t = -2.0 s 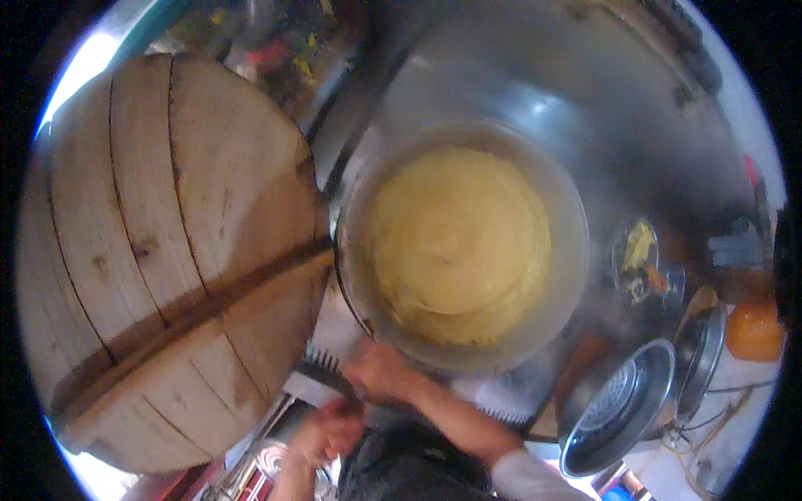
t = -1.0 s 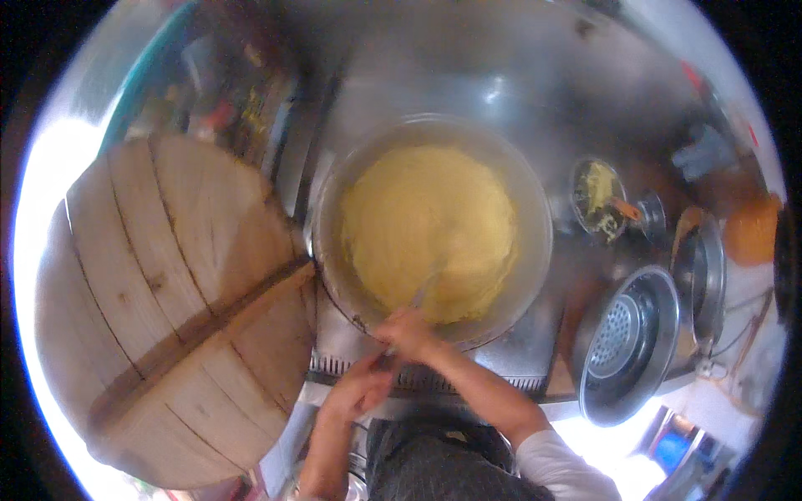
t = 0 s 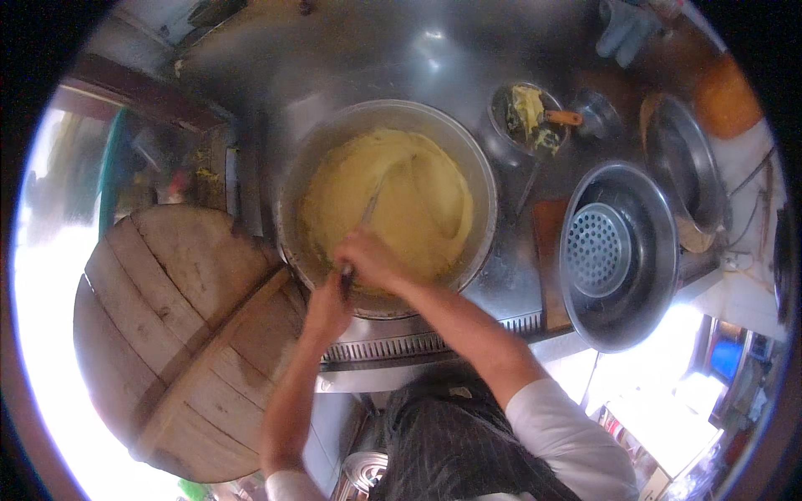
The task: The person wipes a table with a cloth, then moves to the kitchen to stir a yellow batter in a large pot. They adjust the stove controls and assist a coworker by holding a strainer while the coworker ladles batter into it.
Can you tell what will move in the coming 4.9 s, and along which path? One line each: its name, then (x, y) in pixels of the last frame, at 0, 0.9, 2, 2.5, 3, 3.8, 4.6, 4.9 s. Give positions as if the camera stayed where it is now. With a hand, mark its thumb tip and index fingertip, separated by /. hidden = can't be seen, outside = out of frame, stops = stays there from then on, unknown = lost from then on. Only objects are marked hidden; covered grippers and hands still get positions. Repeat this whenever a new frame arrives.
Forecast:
long-handled metal ladle: (370, 213) (388, 228) (380, 160) (311, 249) (417, 287) (392, 245) (383, 314) (384, 281)
left hand: (348, 296)/(340, 272) (337, 297)/(343, 265) (308, 185)/(323, 172) (302, 329)/(296, 325) (410, 347)/(414, 353) (405, 312)/(411, 307) (367, 333)/(363, 332) (376, 340)/(375, 341)
right hand: (353, 264)/(345, 261) (358, 274)/(350, 265) (336, 179)/(331, 173) (295, 299)/(289, 295) (405, 338)/(410, 332) (384, 310)/(391, 313) (356, 312)/(363, 314) (366, 283)/(372, 283)

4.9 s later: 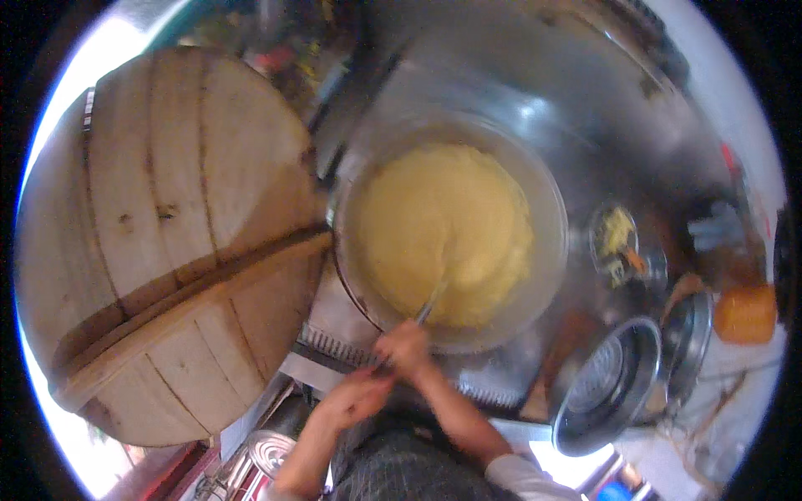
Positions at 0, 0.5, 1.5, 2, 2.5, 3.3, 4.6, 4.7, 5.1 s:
long-handled metal ladle: (425, 311) (390, 270) (371, 285) (436, 268) (395, 286) (438, 253) (424, 380) stops
left hand: (394, 367)/(391, 367) (396, 327)/(400, 331) (381, 339)/(388, 335) (416, 337)/(415, 334) (389, 347)/(389, 343) (425, 329)/(423, 331) (395, 481)/(393, 475) (398, 489)/(397, 484) (428, 484)/(424, 480)
right hand: (398, 298)/(404, 301) (370, 300)/(375, 311) (353, 308)/(355, 316) (387, 319)/(389, 320) (369, 315)/(370, 317) (390, 293)/(389, 296) (428, 385)/(430, 384) (419, 364)/(420, 366) (391, 376)/(391, 372)

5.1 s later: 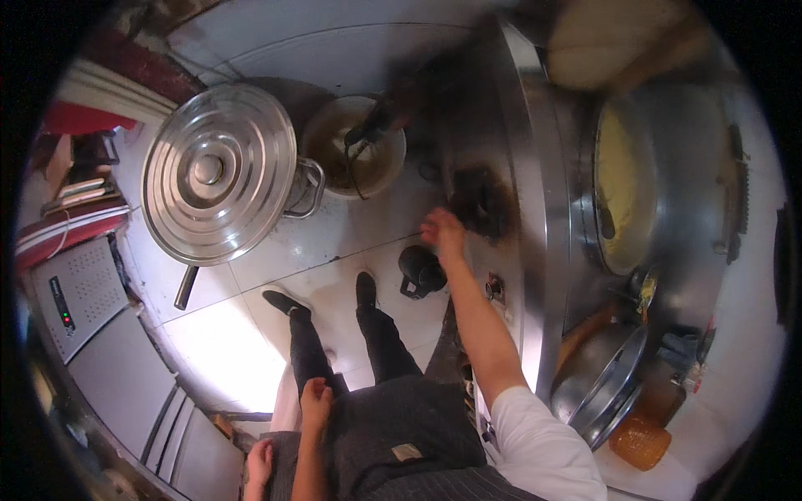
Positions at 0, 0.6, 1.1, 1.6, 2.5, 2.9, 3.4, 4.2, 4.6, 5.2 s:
stove control lever: (494, 291) (501, 296) (512, 304) (513, 304) (503, 308) (500, 307) (498, 308) (495, 308) (478, 305) (478, 305)
left hand: (327, 388)/(324, 380) (338, 345)/(339, 341) (361, 345)/(361, 341) (357, 339)/(358, 334) (356, 334)/(358, 331) (357, 333)/(359, 330) (355, 331)/(356, 328) (354, 331)/(356, 328) (350, 328)/(353, 324) (345, 368)/(349, 362)
right hand: (441, 214)/(436, 213) (506, 311)/(508, 310) (520, 328)/(521, 325) (536, 319)/(536, 319) (527, 324)/(527, 327) (533, 318)/(536, 320) (532, 322)/(533, 321) (539, 320)/(540, 324) (484, 157)/(504, 141) (472, 220)/(473, 214)

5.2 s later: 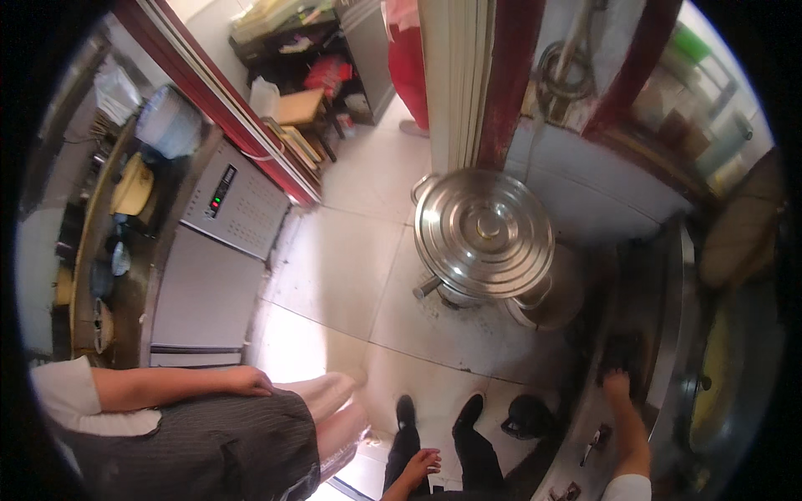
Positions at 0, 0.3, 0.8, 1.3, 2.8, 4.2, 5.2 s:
left hand: (434, 455)/(438, 453) (424, 463)/(425, 458) (437, 478)/(443, 473) outside outside outside outside
right hand: (605, 384)/(607, 379) (596, 381)/(599, 377) outside unknown

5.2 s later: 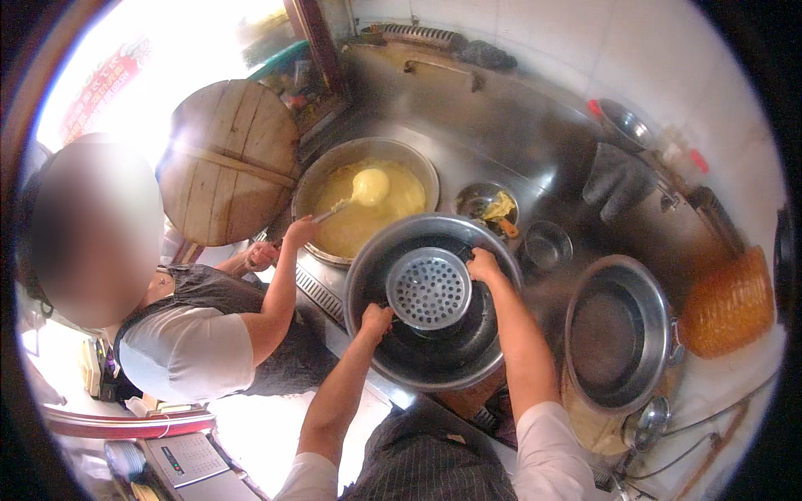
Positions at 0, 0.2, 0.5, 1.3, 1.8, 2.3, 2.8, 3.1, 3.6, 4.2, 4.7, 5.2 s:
perforated metal strainer: (429, 288) (429, 293) (436, 293) (435, 281) (415, 283) (417, 256) (428, 276) (426, 276) (424, 274) (420, 267) (415, 263) (414, 269)
left hand: (389, 311)/(386, 317) (380, 309)/(378, 312) (376, 297)/(376, 303) (370, 278)/(370, 281) (346, 280)/(352, 285) (360, 265)/(364, 273) (370, 279)/(375, 285) (372, 280)/(376, 285) (367, 276)/(372, 281) (364, 267)/(366, 275) (357, 265)/(358, 271) (357, 269)/(356, 272)
right hand: (469, 261)/(474, 250) (474, 258)/(478, 254) (488, 258)/(491, 259) (501, 263)/(498, 269) (501, 268)/(492, 270) (480, 225)/(475, 231) (488, 247)/(483, 251) (486, 246)/(479, 251) (482, 248)/(477, 252) (478, 242)/(473, 247) (475, 243)/(469, 247) (473, 248)/(468, 252)

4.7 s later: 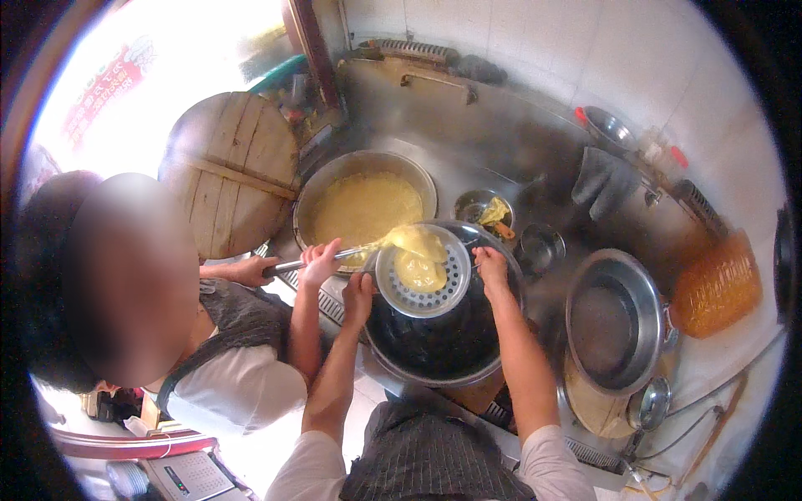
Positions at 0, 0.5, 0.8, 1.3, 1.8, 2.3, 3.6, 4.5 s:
right hand: (478, 249)/(473, 253) (476, 254)/(471, 258) (476, 258)/(473, 262) (479, 260)/(475, 264) (480, 263)/(475, 266) (478, 264)/(474, 268) stops

